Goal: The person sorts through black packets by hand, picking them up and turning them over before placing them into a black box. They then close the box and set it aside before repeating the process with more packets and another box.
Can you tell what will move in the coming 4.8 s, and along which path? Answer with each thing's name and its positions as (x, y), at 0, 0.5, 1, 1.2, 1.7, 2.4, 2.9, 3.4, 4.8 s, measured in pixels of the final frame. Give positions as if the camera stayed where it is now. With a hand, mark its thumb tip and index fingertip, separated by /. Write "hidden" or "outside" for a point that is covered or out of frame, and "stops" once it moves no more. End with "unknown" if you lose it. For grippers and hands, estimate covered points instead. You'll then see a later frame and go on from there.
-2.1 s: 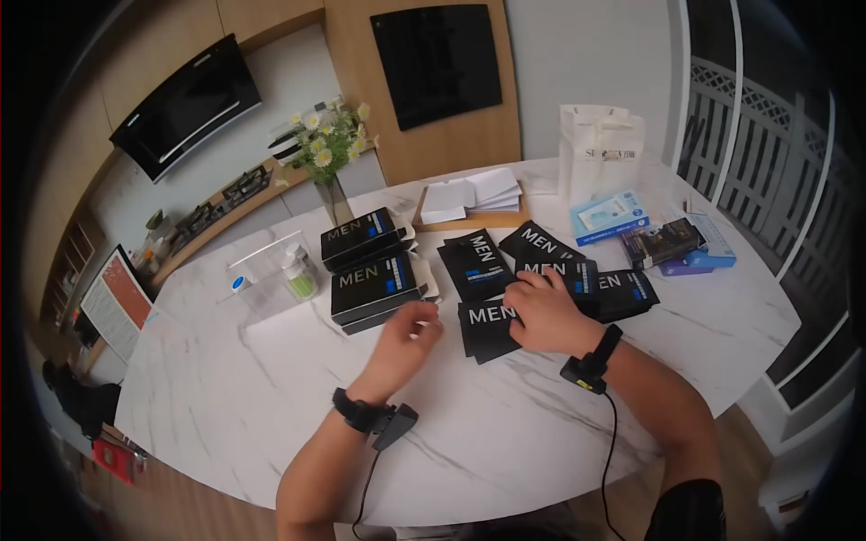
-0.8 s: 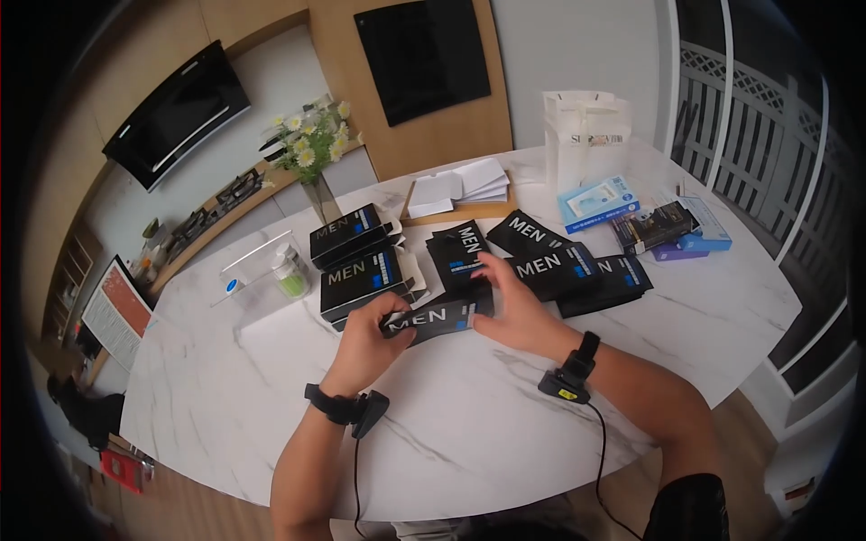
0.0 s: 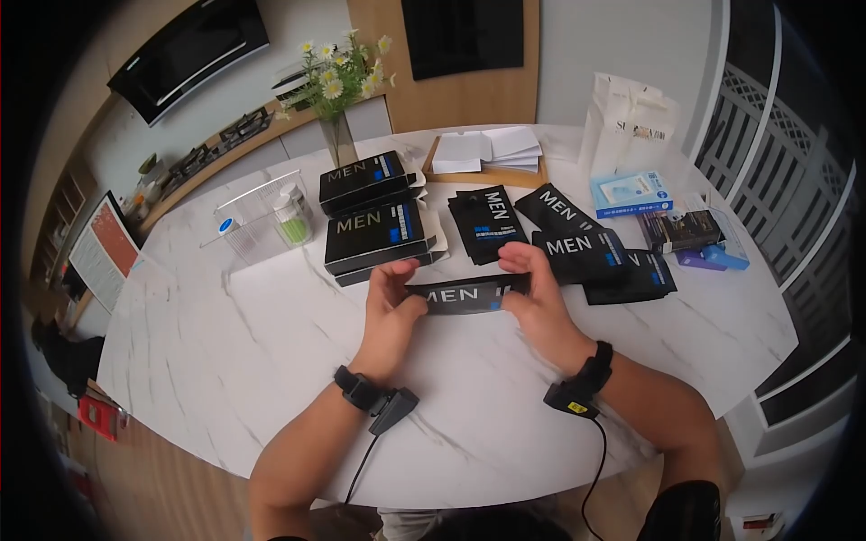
stack of black MEN packets: (467, 295) (464, 291) (452, 280) (444, 278) (463, 275) (456, 299) (436, 343) (443, 336) (456, 319)
left hand: (421, 302)/(416, 265) (434, 307)/(431, 282) (416, 281)/(388, 239) (442, 307)/(435, 270) (457, 300)/(449, 266) (460, 320)/(455, 288) (428, 355)/(433, 332) (446, 359)/(433, 284) (453, 356)/(463, 289)
right hand: (504, 299)/(502, 254) (497, 296)/(508, 242) (478, 310)/(484, 283) (466, 309)/(471, 273) (479, 296)/(476, 267) (476, 304)/(477, 303) (476, 319)/(486, 316) (486, 315)/(498, 308) (486, 304)/(493, 279)

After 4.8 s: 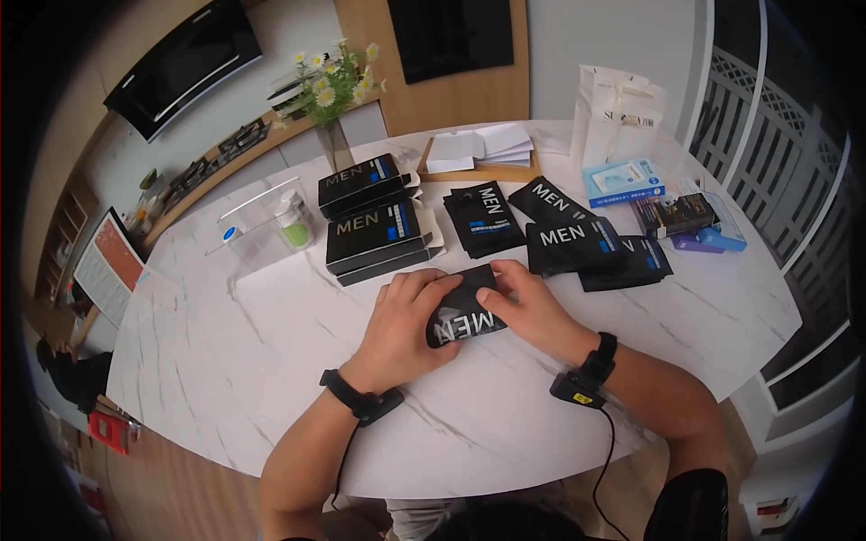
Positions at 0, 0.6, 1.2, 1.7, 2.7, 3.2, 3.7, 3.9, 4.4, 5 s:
stack of black MEN packets: (453, 310) (461, 297) (458, 281) (456, 288) (468, 302) (455, 290) (462, 289) (459, 281) (454, 288) (456, 296)
left hand: (452, 346)/(458, 280) (420, 307)/(414, 269) (433, 300)/(414, 254) (435, 295)/(428, 278) (454, 314)/(448, 303) (432, 308)/(425, 274) (434, 293)/(418, 264) (425, 276)/(424, 264) (411, 270)/(425, 271) (414, 275)/(425, 264)
right hand: (482, 294)/(489, 271) (498, 285)/(502, 262) (492, 284)/(500, 245) (489, 289)/(494, 261) (501, 296)/(492, 273) (495, 300)/(497, 255) (497, 293)/(508, 247) (491, 284)/(506, 246) (489, 301)/(504, 257) (485, 301)/(507, 246)

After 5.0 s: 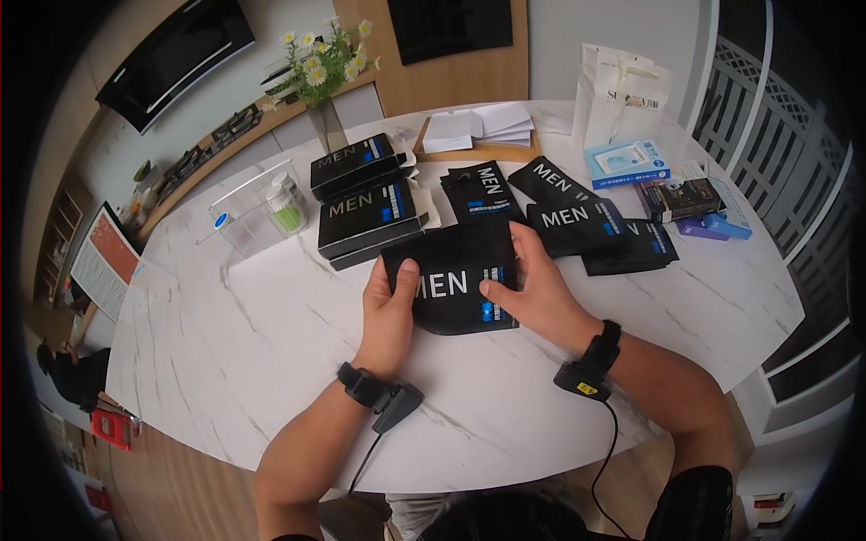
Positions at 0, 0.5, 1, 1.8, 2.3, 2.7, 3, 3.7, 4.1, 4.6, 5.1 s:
stack of black MEN packets: (453, 280) (449, 271) (451, 276) (451, 278) (457, 272) (457, 273) (453, 273) (459, 274) (431, 253) (441, 256) (440, 259)
left hand: (409, 258)/(421, 246) (402, 256)/(413, 243) (405, 262)/(412, 247) (404, 261)/(413, 249) (415, 260)/(412, 257) (434, 287)/(422, 256) (430, 286)/(419, 257) (418, 262)/(405, 244) (433, 278)/(428, 248) (451, 288)/(446, 256) (447, 294)/(430, 253)
right hand: (484, 285)/(508, 227) (484, 284)/(493, 244) (481, 289)/(491, 246) (482, 288)/(494, 245) (489, 278)/(502, 237) (489, 280)/(497, 239) (492, 277)/(504, 229) (490, 270)/(496, 266) (472, 285)/(478, 272) (471, 294)/(479, 262) (473, 293)/(479, 254)

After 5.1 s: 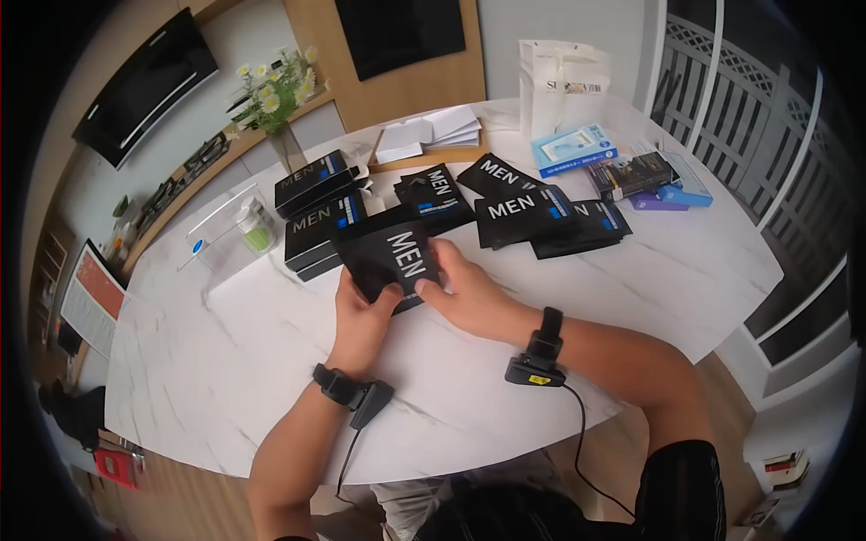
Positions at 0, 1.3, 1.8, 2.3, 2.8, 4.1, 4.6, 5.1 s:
left hand: (398, 289)/(381, 254) (402, 294)/(417, 274) (376, 272)/(380, 257) (371, 267)/(379, 255) (363, 264)/(374, 260) (378, 268)/(392, 263) (375, 264)/(391, 266) (359, 260)/(390, 262)
right hand: (420, 285)/(426, 250) (420, 257)/(427, 254) (446, 224)/(438, 235) (452, 233)/(455, 239) (440, 250)/(443, 250) (439, 244)/(433, 244) (444, 240)/(436, 236) (448, 239)/(441, 234)

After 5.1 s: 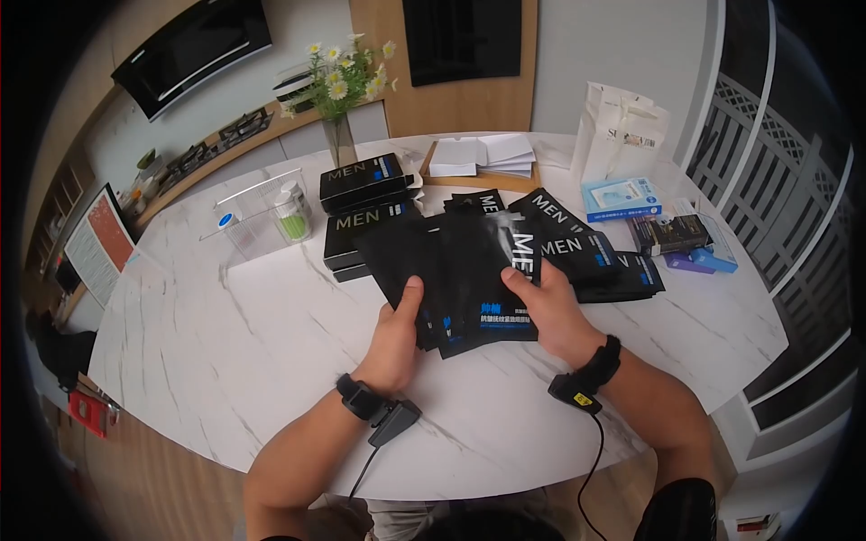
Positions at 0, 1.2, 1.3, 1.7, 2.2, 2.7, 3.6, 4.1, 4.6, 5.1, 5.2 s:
stack of black MEN packets: (456, 280) (454, 291) (456, 292) (467, 314) (351, 277) (272, 286) (262, 284) (270, 282) stops
stack of black MEN packets: (574, 256) (574, 256) (574, 256) (574, 256) (574, 256) (574, 256) (574, 256) (574, 256) (566, 271) stops
left hand: (415, 276)/(441, 282) (450, 317)/(443, 286) (449, 313)/(427, 271) (467, 320)/(450, 281) (337, 272)/(322, 254) (258, 282)/(250, 279) (316, 261)/(297, 246) (438, 257)/(444, 255) (445, 291)/(449, 290) (452, 300)/(455, 295) (453, 300)/(454, 294)
right hand: (506, 271)/(497, 264) (483, 304)/(481, 267) (485, 300)/(485, 262) (482, 308)/(475, 279) (479, 306)/(480, 285) (476, 315)/(477, 289) (477, 320)/(478, 292) (534, 262)/(526, 247) (566, 271)/(569, 233) (570, 261)/(572, 237) (571, 260)/(572, 237)

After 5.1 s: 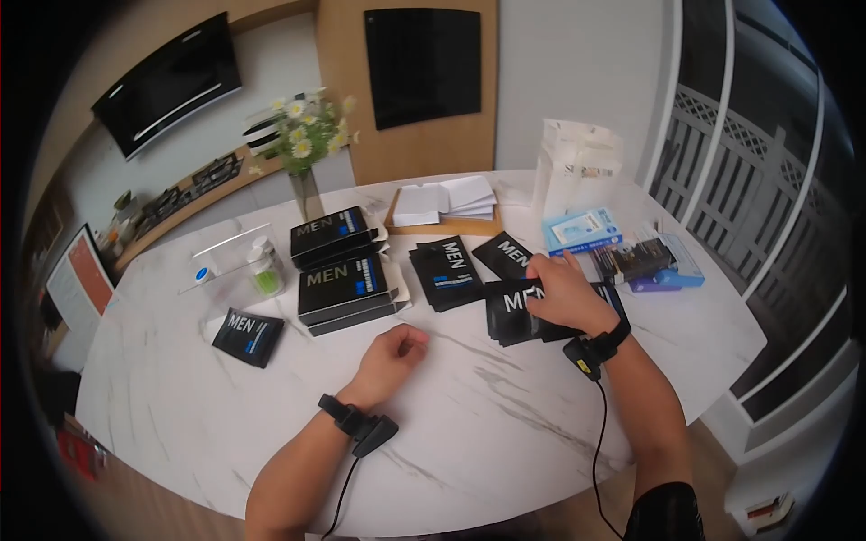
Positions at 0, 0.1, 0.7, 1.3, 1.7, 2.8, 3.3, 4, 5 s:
stack of black MEN packets: (248, 337) (248, 337) (254, 335) (265, 341) (303, 377) (423, 343) (421, 346) (422, 363) (409, 354)
left hand: (422, 349)/(424, 344) (422, 348)/(424, 343) (233, 319)/(218, 315) (249, 348)/(235, 340) (288, 384)/(279, 365) (395, 361)/(392, 328) (398, 353)/(392, 339) (408, 362)/(410, 355) (383, 366)/(372, 321)
right hand: (532, 302)/(533, 279) (533, 300)/(533, 279) (537, 294)/(530, 267) (400, 352)/(391, 328) (315, 372)/(323, 343) (462, 350)/(453, 315) (456, 350)/(453, 324) (451, 370)/(440, 325) (447, 349)/(449, 325)

